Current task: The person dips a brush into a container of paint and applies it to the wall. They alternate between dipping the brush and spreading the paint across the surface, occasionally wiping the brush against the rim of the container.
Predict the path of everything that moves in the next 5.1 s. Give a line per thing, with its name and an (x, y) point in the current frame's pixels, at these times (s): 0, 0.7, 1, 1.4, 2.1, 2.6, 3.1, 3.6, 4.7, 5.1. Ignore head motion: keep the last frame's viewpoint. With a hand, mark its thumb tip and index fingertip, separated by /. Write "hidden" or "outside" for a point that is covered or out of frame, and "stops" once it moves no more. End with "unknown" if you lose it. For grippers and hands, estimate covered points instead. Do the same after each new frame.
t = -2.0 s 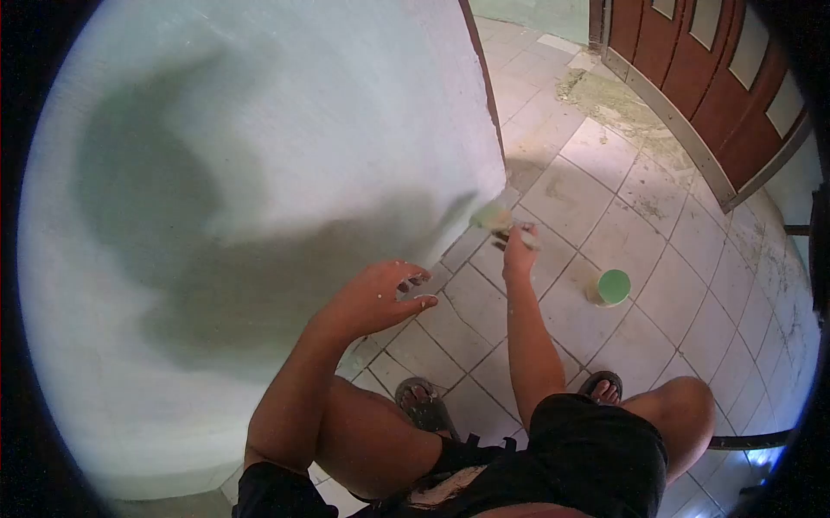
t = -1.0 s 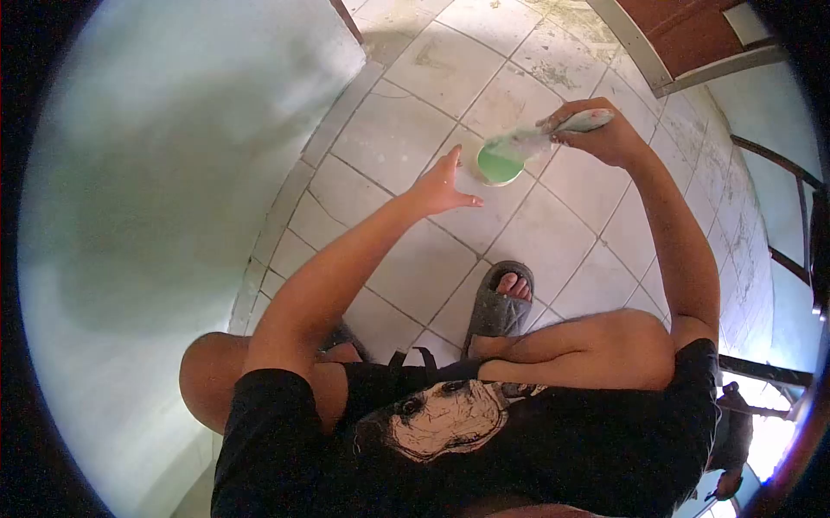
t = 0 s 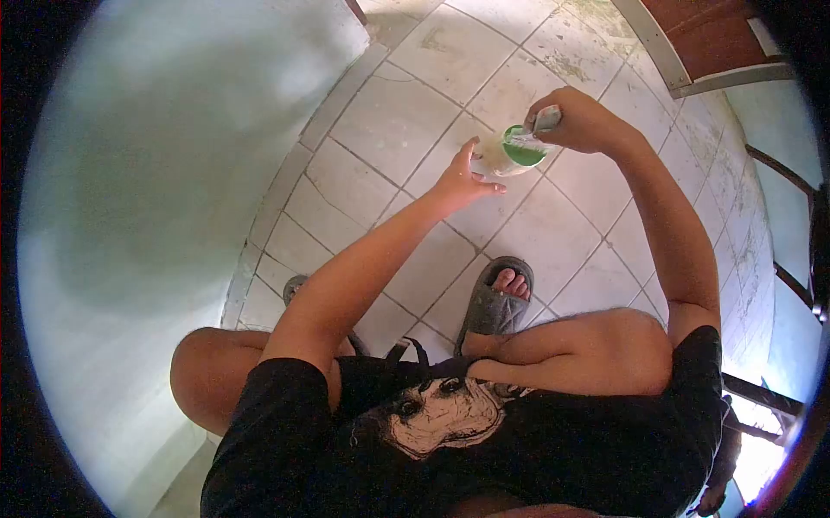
paint-covered flat paintbrush: (530, 132) (509, 142) (506, 142) (521, 138) (560, 109) (587, 104) (600, 97) (600, 94) outside hidden
plastic cup of green paint: (514, 152) (492, 156) (491, 157) (500, 153) (536, 122) (552, 117) (559, 108) stops
left hand: (505, 192)/(474, 140) (496, 192)/(467, 145) (497, 191)/(466, 145) (509, 183)/(480, 136) (534, 145)/(517, 102) (528, 150)/(522, 102) (432, 121)/(442, 91) (459, 140)/(468, 112) (274, 88)/(282, 58) (134, 35)/(153, 10)
right hand: (542, 135)/(533, 127) (520, 150)/(511, 140) (516, 150)/(507, 140) (530, 146)/(522, 133) (568, 116)/(564, 109) (592, 107)/(591, 99) (599, 112)/(600, 95) (619, 92)/(615, 85) outside unknown

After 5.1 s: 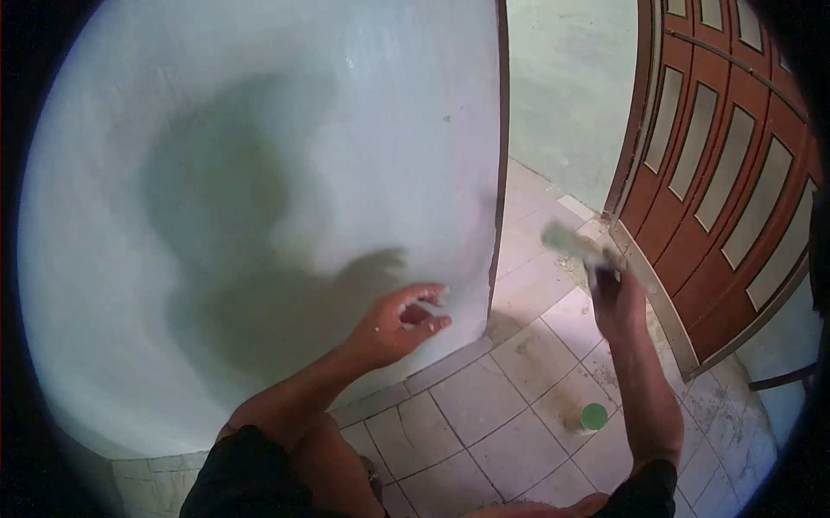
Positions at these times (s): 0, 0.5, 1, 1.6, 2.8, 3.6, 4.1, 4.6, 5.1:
paint-covered flat paintbrush: (587, 253) (510, 43) (523, 43) (518, 152) hidden outside (505, 247) (501, 169) (504, 236)
left hand: (444, 324)/(443, 300) (384, 317)/(384, 300) (407, 339)/(411, 314) (422, 362)/(432, 333) (428, 386)/(441, 357) (423, 410)/(444, 374) (411, 421)/(431, 385) (429, 416)/(448, 381) (423, 406)/(426, 379)
right hand: (621, 255)/(603, 247) (536, 56)/(538, 55) (544, 62)/(552, 56) (528, 146)/(529, 155) outside outside (511, 243)/(513, 251) (522, 179)/(527, 173) (511, 229)/(509, 229)

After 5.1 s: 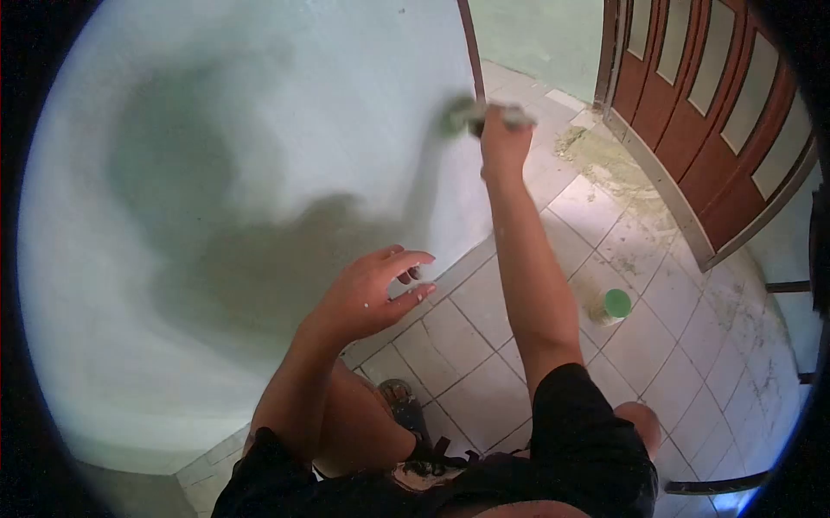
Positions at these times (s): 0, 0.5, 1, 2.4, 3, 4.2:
paint-covered flat paintbrush: (485, 115) (490, 217) (505, 65) (486, 158) (500, 219) outside
left hand: (431, 291)/(429, 263) (452, 281)/(449, 258) (454, 278)/(450, 260) (462, 284)/(460, 264) (463, 281)/(462, 262) (459, 300)/(462, 276)
right hand: (491, 107)/(489, 109) (492, 218)/(495, 218) (520, 71)/(520, 71) (490, 158)/(489, 159) (503, 213)/(503, 214) outside

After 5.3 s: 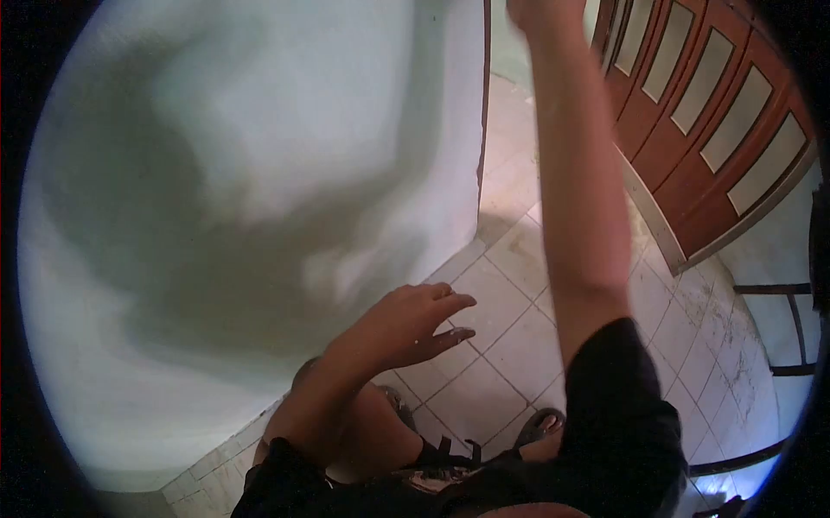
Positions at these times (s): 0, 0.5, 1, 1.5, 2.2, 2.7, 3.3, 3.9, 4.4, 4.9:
paint-covered flat paintbrush: (482, 185) (477, 232) (479, 227) (496, 203) (489, 217) (487, 251) (480, 205) (474, 208) (485, 257) (498, 233)
left hand: (465, 338)/(469, 306) (447, 347)/(451, 318) (464, 316)/(464, 294) (469, 310)/(464, 293) (461, 315)/(457, 297) (460, 318)/(456, 300) (457, 322)/(454, 302) (455, 334)/(453, 312) (456, 335)/(454, 313) (446, 333)/(445, 309)
right hand: (512, 5)/(512, 6) (480, 231)/(483, 230) (486, 235)/(488, 232) (499, 205)/(498, 207) (493, 218)/(494, 217) (487, 253)/(490, 254) (487, 219)/(489, 218) (477, 214)/(477, 215) (483, 258)/(485, 261) (499, 233)/(500, 232)

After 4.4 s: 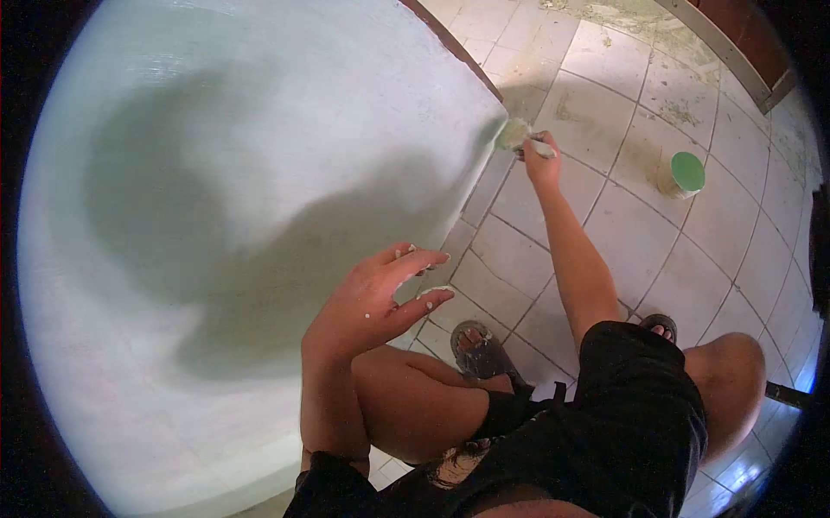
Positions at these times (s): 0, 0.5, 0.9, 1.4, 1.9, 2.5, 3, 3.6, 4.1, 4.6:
paint-covered flat paintbrush: (524, 139) (520, 104) (432, 47) (511, 155) (452, 95) (454, 39) (496, 136) (496, 137) (543, 155) (555, 160)
left hand: (448, 294)/(442, 259) (439, 292)/(435, 254) (446, 293)/(442, 256) (442, 300)/(436, 261) (408, 262)/(400, 236) (420, 257)/(413, 232) (419, 261)/(412, 238) (433, 260)/(424, 234) (560, 269)/(553, 231) (697, 167)/(683, 162)
right hand: (522, 141)/(528, 143) (521, 104)/(524, 102) (436, 44)/(442, 49) (506, 147)/(511, 146) (474, 107)/(479, 104) (466, 47)/(468, 47) (498, 132)/(502, 133) (503, 137)/(505, 140) (547, 149)/(549, 154) (560, 155)/(560, 155)

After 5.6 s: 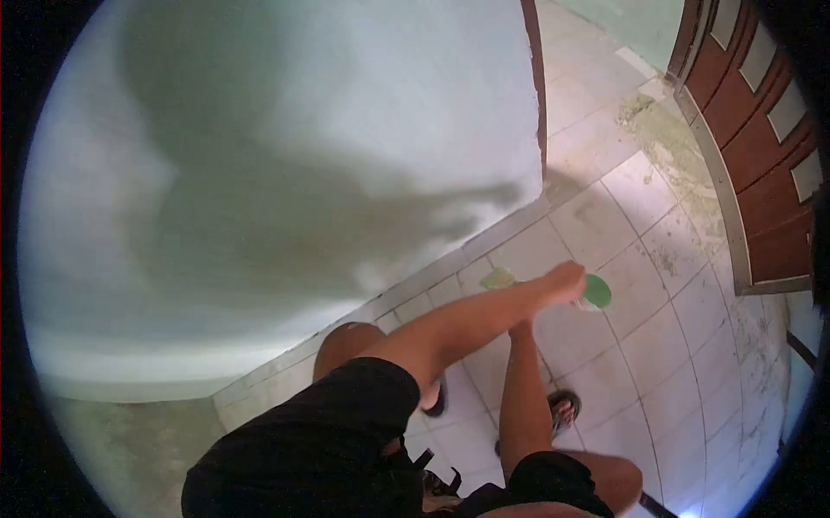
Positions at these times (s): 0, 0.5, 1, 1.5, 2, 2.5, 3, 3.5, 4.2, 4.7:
paint-covered flat paintbrush: (506, 281) (465, 462) outside (139, 484) (113, 484) (143, 494) (146, 489) hidden hidden hidden
plastic cup of green paint: (593, 293) (436, 355) (280, 426) (233, 450) (260, 504) (258, 502) (273, 487) (311, 463) (477, 460) (491, 349)
left hand: (583, 285)/(575, 284) (378, 355)/(379, 330) (225, 433)/(228, 430) (198, 465)/(202, 465) outside outside (250, 514)/(243, 509) (262, 487)/(261, 483) outside/(389, 516) (440, 354)/(431, 356)
right hand: (500, 293)/(507, 288) (465, 453)/(470, 440) outside (134, 482)/(135, 477) unknown

